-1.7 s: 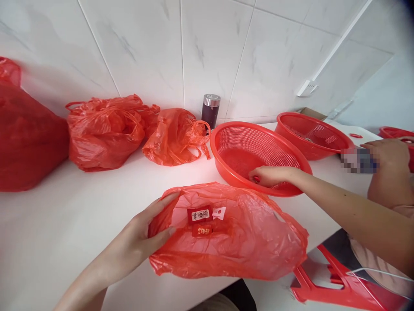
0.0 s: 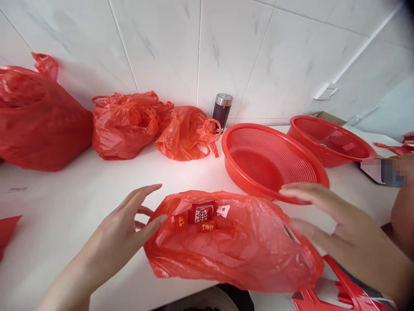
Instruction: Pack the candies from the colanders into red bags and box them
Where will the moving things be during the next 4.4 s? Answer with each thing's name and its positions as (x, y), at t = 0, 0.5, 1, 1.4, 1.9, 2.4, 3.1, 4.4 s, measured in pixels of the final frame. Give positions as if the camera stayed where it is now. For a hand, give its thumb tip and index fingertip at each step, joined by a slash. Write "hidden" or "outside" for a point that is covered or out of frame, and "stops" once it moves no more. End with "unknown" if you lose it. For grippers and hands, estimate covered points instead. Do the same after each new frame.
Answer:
small red plastic bag with candies: (232, 240) (237, 228) (222, 187) (182, 186) (134, 307) (145, 246) (153, 267) (176, 194)
left hand: (162, 215)/(159, 188) (154, 211)/(146, 219) (126, 76)/(151, 92) unknown
right hand: (300, 212)/(292, 185) (310, 221)/(300, 187) unknown

